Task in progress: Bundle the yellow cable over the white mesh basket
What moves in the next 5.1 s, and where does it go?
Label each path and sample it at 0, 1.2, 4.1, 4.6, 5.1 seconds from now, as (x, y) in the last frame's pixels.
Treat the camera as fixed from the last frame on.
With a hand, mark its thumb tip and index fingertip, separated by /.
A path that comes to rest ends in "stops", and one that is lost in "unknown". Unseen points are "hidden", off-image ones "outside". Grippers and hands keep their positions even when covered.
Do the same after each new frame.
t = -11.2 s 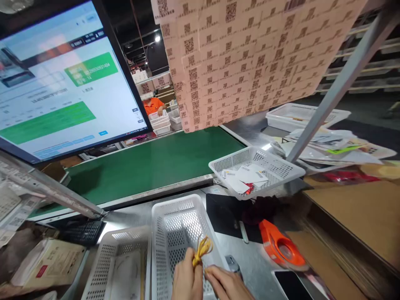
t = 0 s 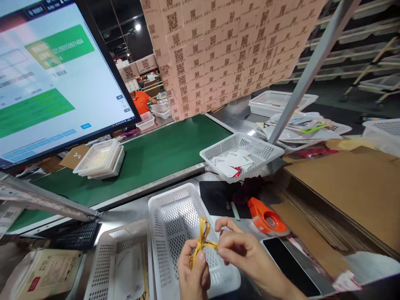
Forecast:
yellow cable bundle: (201, 243) (200, 247) (210, 254) (211, 249) (208, 259)
left hand: (201, 248)/(204, 248) (201, 248)/(203, 244) (208, 258)/(208, 253) (211, 253)/(212, 250) (225, 255)/(219, 268)
right hand: (214, 248)/(222, 263) (223, 256)/(203, 257) unknown

